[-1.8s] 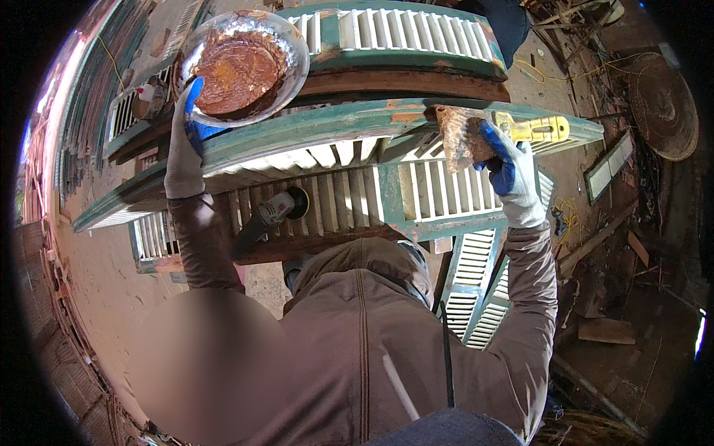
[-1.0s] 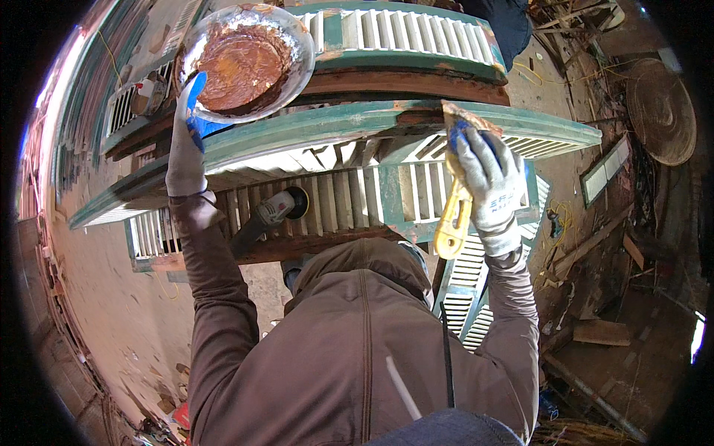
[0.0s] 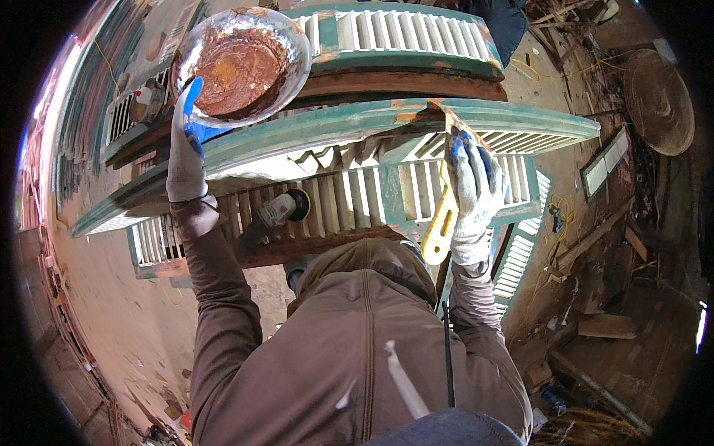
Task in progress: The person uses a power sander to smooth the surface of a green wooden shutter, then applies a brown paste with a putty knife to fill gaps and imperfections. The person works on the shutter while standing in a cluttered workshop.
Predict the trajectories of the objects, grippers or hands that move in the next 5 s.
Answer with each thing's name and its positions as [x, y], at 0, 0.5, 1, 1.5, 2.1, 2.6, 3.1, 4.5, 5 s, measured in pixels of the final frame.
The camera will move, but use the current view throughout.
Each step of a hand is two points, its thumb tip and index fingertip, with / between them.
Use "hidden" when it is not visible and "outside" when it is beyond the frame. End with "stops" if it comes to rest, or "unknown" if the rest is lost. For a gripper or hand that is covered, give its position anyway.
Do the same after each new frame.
bowl of brown paste: [242, 68] [243, 68] [238, 69] [238, 68] [237, 68] [233, 70] [236, 69] [259, 64] [262, 59]
putty knife with yellow handle: [450, 187] [395, 173] [420, 210] [487, 163] [491, 129] [519, 162] [492, 138] [262, 23] [362, 1]
left hand: [186, 106]/[196, 81] [186, 116]/[194, 83] [189, 118]/[190, 89] [187, 109]/[192, 83] [178, 100]/[193, 79] [181, 97]/[195, 80] [181, 89]/[197, 74] [213, 85]/[211, 72] [200, 93]/[208, 74]
right hand: [451, 172]/[459, 142] [410, 161]/[412, 126] [416, 190]/[417, 161] [481, 159]/[465, 144] [483, 126]/[462, 115] [509, 154]/[493, 137] [490, 128]/[467, 116] [247, 52]/[259, 30] [345, 27]/[330, 13]

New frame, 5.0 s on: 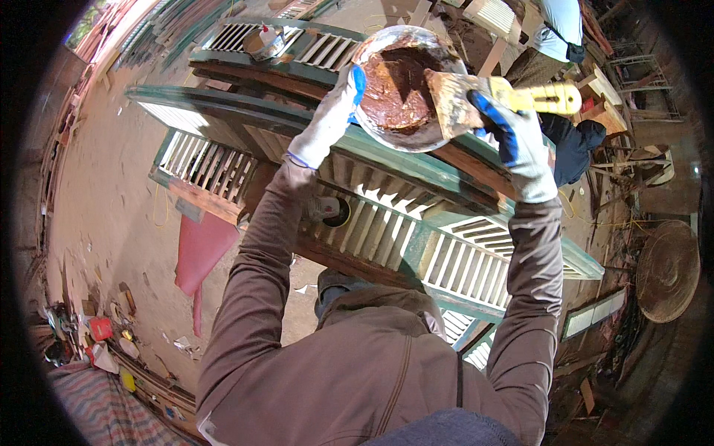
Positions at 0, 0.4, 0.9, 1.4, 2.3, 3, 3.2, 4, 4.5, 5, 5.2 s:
putty knife with yellow handle: [499, 100] [539, 260] [521, 243] [526, 247] [528, 243] [547, 273] [525, 258] [535, 252] [507, 264] [477, 277] [477, 277]
right hand: [478, 111]/[473, 93] [536, 240]/[533, 227] [515, 241]/[514, 225] [518, 249]/[516, 232] [520, 245]/[512, 226] [541, 260]/[537, 246] [521, 249]/[516, 235] [531, 236]/[534, 221] [504, 256]/[504, 244] [475, 268]/[474, 251] [475, 265]/[476, 245]

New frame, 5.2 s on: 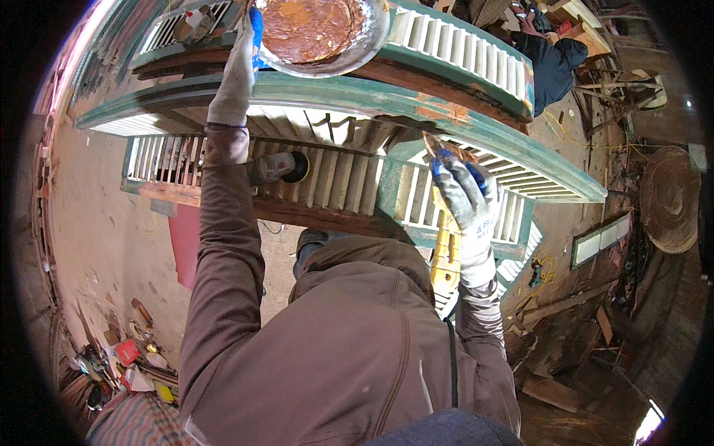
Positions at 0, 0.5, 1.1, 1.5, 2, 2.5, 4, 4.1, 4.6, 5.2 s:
bowl of brown paste: [316, 28] [347, 29] [359, 30] [337, 27] [337, 28] [337, 29] [342, 33] [343, 33] [334, 30] [336, 28]
putty knife with yellow handle: [448, 210] [468, 232] [587, 261] [591, 217] [593, 225] [602, 206] [614, 203] [608, 213] [591, 224] [605, 215]
left hand: [249, 20]/[257, 5] [287, 20]/[298, 5] [302, 13]/[317, 10] [280, 16]/[288, 13] unknown
right hand: [445, 196]/[439, 170] [452, 220]/[462, 200] [589, 240]/[597, 236] [593, 211]/[605, 201] [595, 221]/[604, 211] [596, 203]/[600, 200] [609, 198]/[615, 194] [601, 208]/[604, 207] [595, 216]/[603, 209] [601, 215]/[606, 209]

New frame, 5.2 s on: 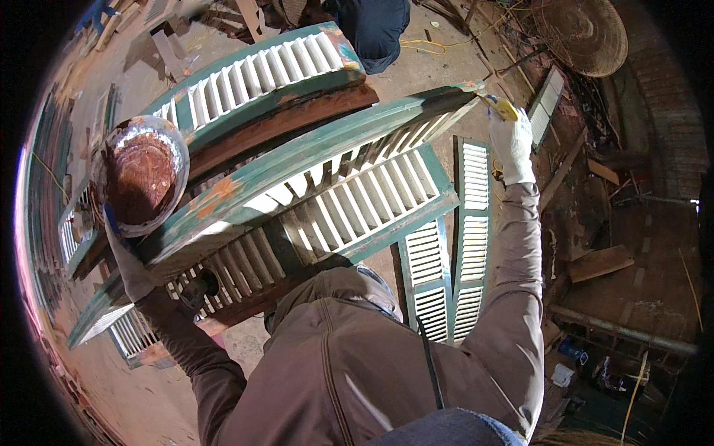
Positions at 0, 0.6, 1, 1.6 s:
putty knife with yellow handle: [496, 105] [480, 84] [519, 77] [468, 70]
right hand: [493, 108]/[494, 98] [475, 96]/[488, 100] [503, 82]/[515, 89] [470, 93]/[480, 90]

